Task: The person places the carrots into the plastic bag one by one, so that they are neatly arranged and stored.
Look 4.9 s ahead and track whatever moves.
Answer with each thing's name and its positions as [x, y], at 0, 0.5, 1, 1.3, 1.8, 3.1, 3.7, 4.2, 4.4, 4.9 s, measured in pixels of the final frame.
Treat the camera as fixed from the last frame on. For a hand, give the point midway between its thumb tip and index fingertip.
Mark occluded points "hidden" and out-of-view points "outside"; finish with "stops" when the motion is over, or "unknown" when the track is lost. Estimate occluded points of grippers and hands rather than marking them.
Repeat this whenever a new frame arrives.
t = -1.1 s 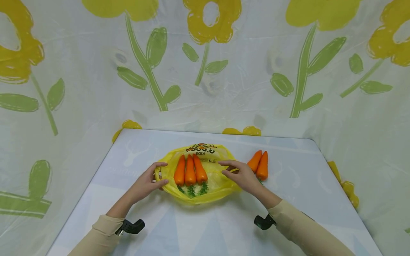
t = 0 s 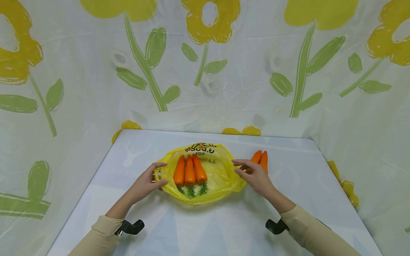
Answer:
orange carrot with green leaves: [264, 162] [264, 162] [264, 162] [264, 162] [264, 162] [264, 165] [276, 169] stops
right hand: [232, 167] [241, 165] [251, 164] [255, 164] [261, 166] [260, 171] [273, 176] stops

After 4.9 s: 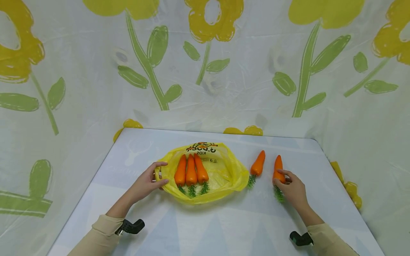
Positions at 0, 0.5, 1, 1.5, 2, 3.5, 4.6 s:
orange carrot with green leaves: [279, 170] [277, 169] [274, 168] [269, 166] [264, 165] [252, 163] [239, 164]
right hand: [276, 176] [275, 174] [273, 173] [268, 172] [264, 173] [253, 171] [243, 173]

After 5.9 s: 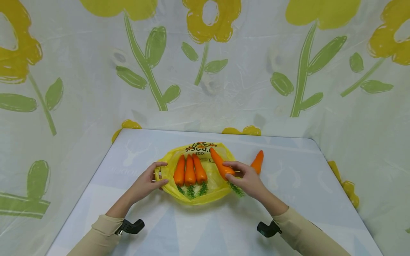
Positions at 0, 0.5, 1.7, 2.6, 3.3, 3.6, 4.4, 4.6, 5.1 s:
orange carrot with green leaves: [222, 165] [216, 164] [207, 160] [205, 160] [207, 163] [207, 165] stops
right hand: [223, 170] [216, 169] [205, 162] [204, 162] [204, 167] [204, 170] [203, 175] stops

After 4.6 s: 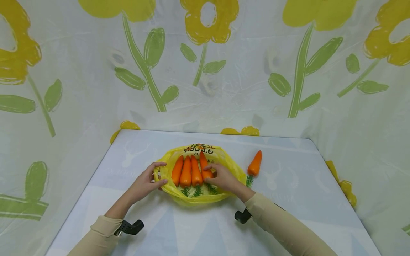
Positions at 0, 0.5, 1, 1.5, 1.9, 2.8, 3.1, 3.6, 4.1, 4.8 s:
right hand: [202, 176] [202, 176] [204, 175] [206, 174] [211, 170] [222, 165] [226, 164] [235, 162] [243, 162] [254, 164]

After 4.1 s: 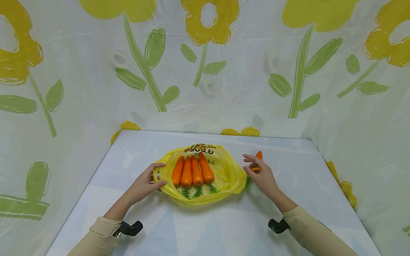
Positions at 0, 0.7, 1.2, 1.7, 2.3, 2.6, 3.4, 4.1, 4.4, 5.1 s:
orange carrot with green leaves: [256, 163] [256, 163] [256, 163] [255, 164] [255, 163] [256, 163] [270, 168] stops
right hand: [243, 162] [254, 164] [256, 165] [253, 166] [250, 166] [252, 168] [266, 174] stops

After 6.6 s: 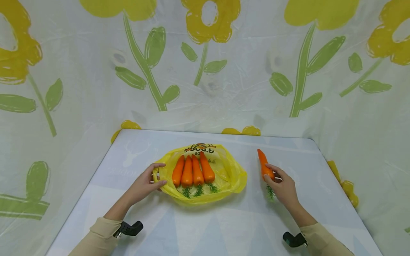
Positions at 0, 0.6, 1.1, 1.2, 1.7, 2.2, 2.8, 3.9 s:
orange carrot with green leaves: [265, 166] [261, 164] [256, 164] [254, 164] [248, 164] [238, 166] [228, 168] [216, 164]
right hand: [264, 171] [261, 170] [257, 171] [256, 171] [250, 172] [240, 174] [228, 174] [213, 166]

